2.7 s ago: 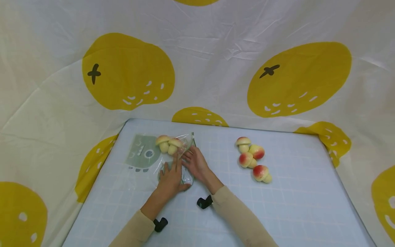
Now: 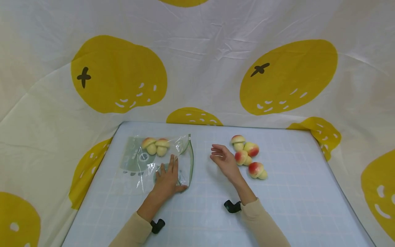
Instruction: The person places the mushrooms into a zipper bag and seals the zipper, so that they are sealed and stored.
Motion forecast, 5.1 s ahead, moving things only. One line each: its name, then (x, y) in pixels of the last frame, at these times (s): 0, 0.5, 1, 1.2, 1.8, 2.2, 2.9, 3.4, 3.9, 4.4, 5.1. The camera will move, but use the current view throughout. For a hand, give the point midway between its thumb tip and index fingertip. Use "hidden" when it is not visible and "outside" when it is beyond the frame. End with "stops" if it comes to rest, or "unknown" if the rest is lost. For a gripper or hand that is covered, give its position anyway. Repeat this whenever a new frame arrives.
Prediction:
red-capped toy mushroom: (257, 171) (257, 171) (257, 171) (257, 171) (257, 171) (257, 171) (259, 170) (259, 171) (253, 170) (241, 167) (220, 158)
right hand: (211, 152) (230, 150) (253, 153) (260, 155) (266, 163) (265, 169) (264, 173) (264, 174) (259, 172) (248, 169) (227, 160)

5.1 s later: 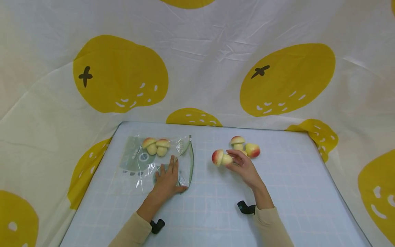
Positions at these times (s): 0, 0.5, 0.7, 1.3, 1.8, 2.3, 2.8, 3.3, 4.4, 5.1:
red-capped toy mushroom: (222, 158) (206, 155) (200, 155) (189, 157) (185, 154) (180, 150) (176, 146) (168, 145) stops
right hand: (227, 160) (211, 156) (204, 156) (191, 158) (188, 156) (186, 154) (185, 154) (179, 155) (194, 156) (210, 152)

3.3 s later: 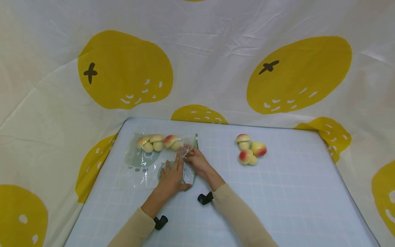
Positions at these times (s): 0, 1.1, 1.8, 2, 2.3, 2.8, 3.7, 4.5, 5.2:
right hand: (184, 153) (198, 154) (215, 150) (221, 149) (232, 147) (253, 143) (265, 142) (262, 145) (261, 145)

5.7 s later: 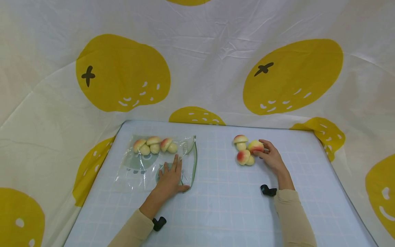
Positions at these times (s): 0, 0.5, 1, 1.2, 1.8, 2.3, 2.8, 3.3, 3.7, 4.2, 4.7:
red-capped toy mushroom: (256, 148) (256, 147) (258, 144) (255, 144) (242, 144) (227, 149) (211, 155) (197, 158) (194, 158) (191, 157) (188, 154)
right hand: (258, 147) (258, 148) (259, 147) (257, 147) (243, 148) (228, 153) (211, 158) (197, 161) (192, 160) (189, 159) (190, 155)

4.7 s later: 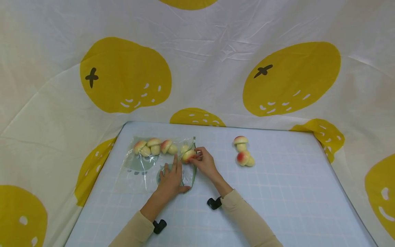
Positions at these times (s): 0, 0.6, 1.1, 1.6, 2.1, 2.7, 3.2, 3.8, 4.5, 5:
red-capped toy mushroom: (188, 154) (182, 149) (180, 148) (173, 147) stops
right hand: (191, 156) (191, 154) (191, 153) (185, 155) (184, 154) (200, 153) (215, 148) (238, 146) (255, 149) (253, 155)

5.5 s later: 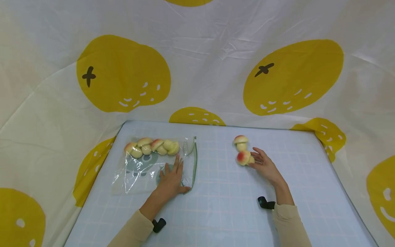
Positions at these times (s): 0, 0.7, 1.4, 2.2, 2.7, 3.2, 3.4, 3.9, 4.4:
red-capped toy mushroom: (245, 158) (244, 158) (241, 156) (232, 156) (223, 154) (214, 154) (211, 154) (200, 157) (196, 158)
right hand: (252, 157) (249, 158) (246, 157) (236, 157) (227, 156) (217, 155) (213, 155) (203, 157) (198, 158)

